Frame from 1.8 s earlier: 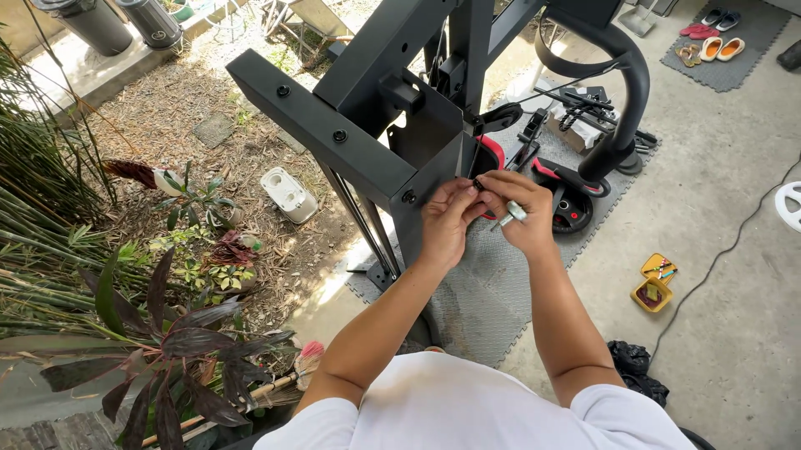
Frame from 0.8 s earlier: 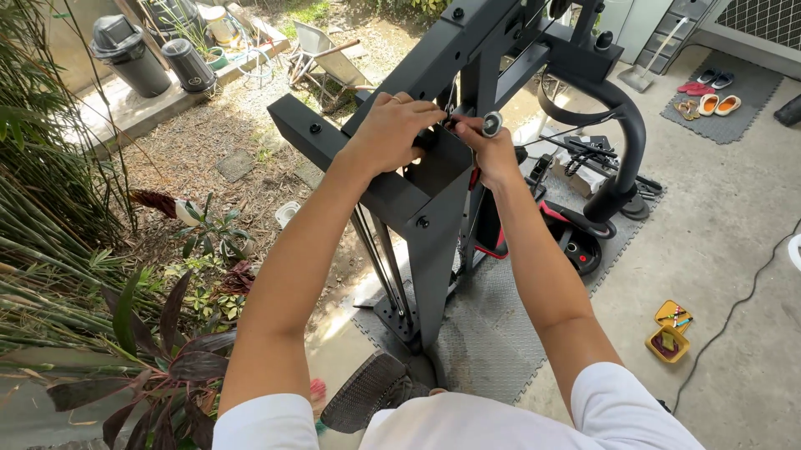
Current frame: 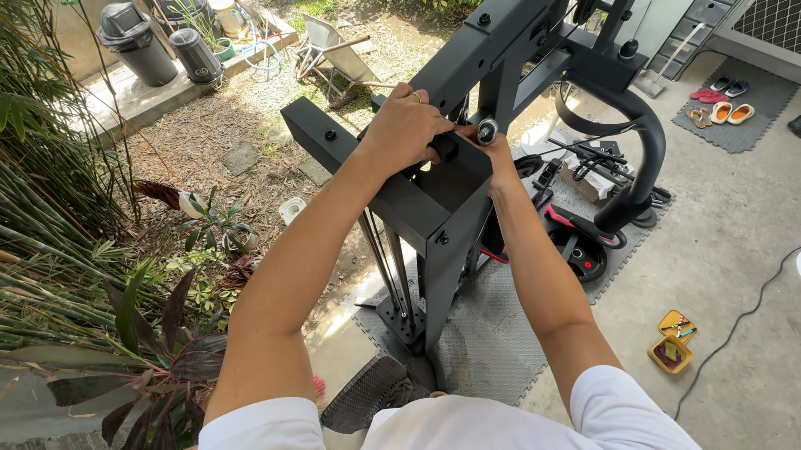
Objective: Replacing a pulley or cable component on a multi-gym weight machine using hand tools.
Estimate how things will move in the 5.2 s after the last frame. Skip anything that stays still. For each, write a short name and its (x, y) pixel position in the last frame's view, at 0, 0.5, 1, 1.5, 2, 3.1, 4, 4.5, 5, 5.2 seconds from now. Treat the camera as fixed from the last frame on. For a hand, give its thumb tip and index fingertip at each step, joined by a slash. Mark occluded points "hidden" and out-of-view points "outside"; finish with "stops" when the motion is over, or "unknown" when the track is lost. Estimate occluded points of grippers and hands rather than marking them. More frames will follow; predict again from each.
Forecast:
chrome ratchet wrench with red-black handle: (486, 130) (483, 131) (488, 137) (476, 131) stops

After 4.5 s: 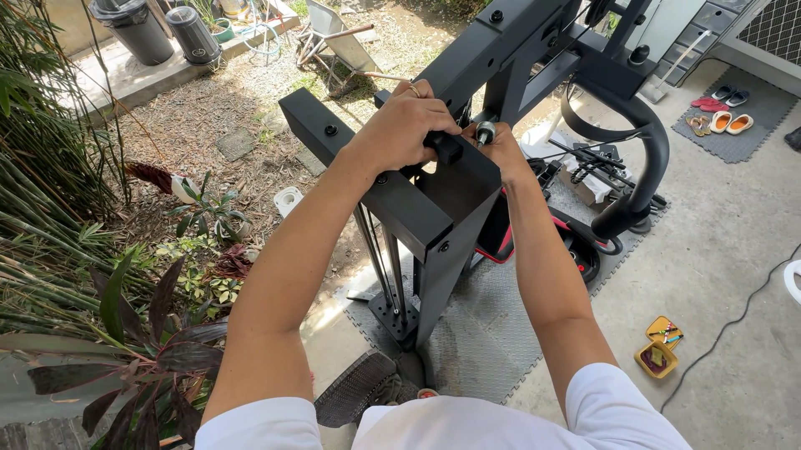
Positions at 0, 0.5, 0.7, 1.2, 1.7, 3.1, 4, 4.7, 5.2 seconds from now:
chrome ratchet wrench with red-black handle: (484, 131) (479, 133) (485, 131) (485, 131) (480, 131) (482, 123) (476, 117) (544, 161) (476, 277)
left hand: (433, 160)/(453, 136) (432, 156)/(459, 137) (434, 155)/(455, 132) (435, 157)/(455, 132) (433, 155)/(458, 136) (452, 259)/(442, 253) (421, 156)/(419, 151) (387, 183)/(383, 171) (432, 283)/(422, 274)
right hand: (459, 139)/(461, 141) (458, 132)/(460, 140) (461, 132)/(457, 132) (460, 136)/(456, 131) (460, 133)/(459, 136) (457, 128)/(453, 121) (455, 115)/(448, 119) (507, 155)/(506, 157) (443, 256)/(456, 250)

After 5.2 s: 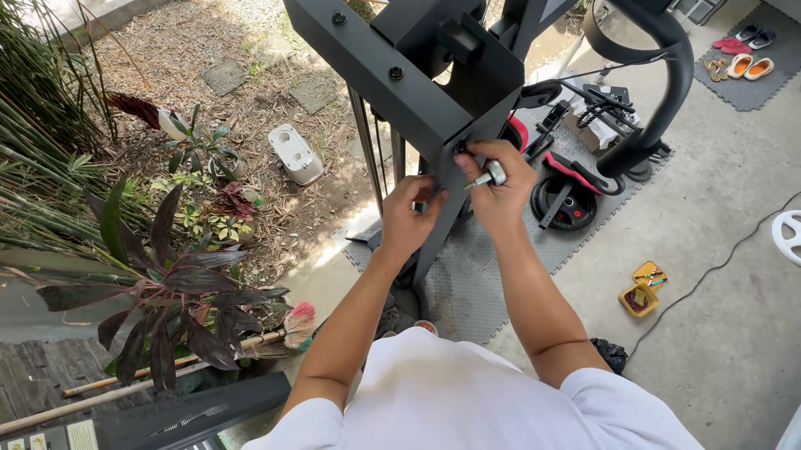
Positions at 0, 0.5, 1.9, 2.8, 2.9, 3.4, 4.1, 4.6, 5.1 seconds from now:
chrome ratchet wrench with red-black handle: (492, 174) (485, 230) (390, 340) (404, 327) (409, 317) (411, 292) (371, 214) (423, 188) (447, 259)
grey cleaning cloth: hidden hidden (405, 306) (419, 300) (420, 305) (429, 275) (434, 217) (493, 160) (516, 213)
left hand: (443, 191)/(433, 182) (396, 228)/(395, 221) (395, 344)/(395, 337) (413, 332)/(413, 326) (416, 326)/(418, 320) (426, 297)/(425, 286) (394, 215)/(381, 201) (445, 177)/(440, 168) (452, 233)/(466, 239)
right hand: (457, 156)/(471, 147) (460, 224)/(469, 219) (415, 315)/(410, 308) (429, 294)/(428, 294) (430, 301)/(428, 299) (443, 275)/(430, 275) (459, 218)/(444, 199) (456, 189)/(454, 174) (565, 204)/(536, 183)

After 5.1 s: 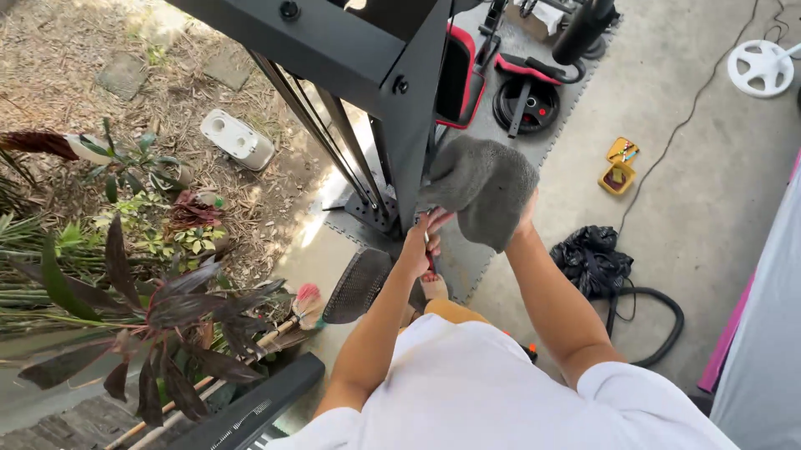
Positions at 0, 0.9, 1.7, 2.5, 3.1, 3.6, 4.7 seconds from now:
chrome ratchet wrench with red-black handle: (428, 244) (469, 252) (419, 223) (435, 161) (346, 175) (353, 170) (343, 177)
grey cleaning cloth: (482, 188) (445, 197) (456, 185) (452, 190) (421, 110) (382, 107) (397, 88)
left hand: (426, 218)/(440, 219) (460, 256)/(470, 233) (438, 218)/(428, 207) (458, 168)/(440, 149) (378, 162)/(366, 155) (372, 160)/(369, 149) (371, 170)/(369, 162)
right hand: (526, 168)/(494, 154) (481, 186)/(450, 190) (484, 160)/(475, 148) (483, 199)/(460, 180) (401, 128)/(412, 101) (380, 84)/(402, 50) (373, 115)/(370, 97)

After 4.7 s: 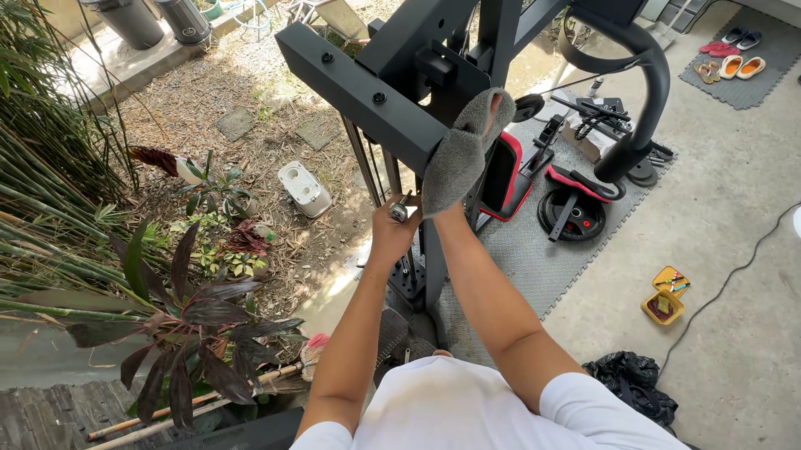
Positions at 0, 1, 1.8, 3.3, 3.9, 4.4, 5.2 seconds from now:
chrome ratchet wrench with red-black handle: (398, 212) (395, 211) (386, 208) (386, 205) (377, 203) (403, 212) (375, 210)
grey cleaning cloth: (461, 153) (468, 114) (485, 129) (460, 161) (449, 169) (481, 196) (469, 179)
left hand: (423, 212)/(422, 205) (424, 206)/(419, 200) (423, 203)/(413, 205) (409, 192)/(414, 188) (404, 194)/(402, 185) (434, 208)/(429, 191) (404, 201)/(402, 193)
right hand: (435, 170)/(437, 155) (455, 132)/(454, 106) (474, 104)/(471, 96) (420, 172)/(463, 125) (438, 169)/(445, 155) (469, 187)/(473, 175) (429, 192)/(434, 178)

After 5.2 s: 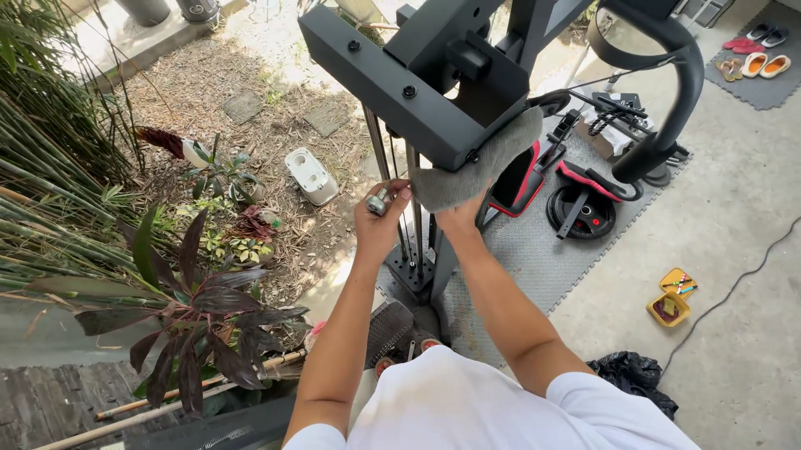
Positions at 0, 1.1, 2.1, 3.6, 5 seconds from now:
chrome ratchet wrench with red-black handle: (378, 202) (375, 194) hidden (324, 195) (492, 198)
grey cleaning cloth: (476, 169) (501, 125) (395, 123) (390, 97) (376, 116)
left hand: (408, 192)/(406, 184) (404, 184)/(406, 178) (396, 187)/(397, 183) (350, 179)/(349, 169) (444, 181)/(433, 161)
right hand: (434, 182)/(440, 168) (487, 150)/(488, 130) (350, 127)/(360, 94) (361, 124)/(363, 97) (482, 224)/(483, 204)

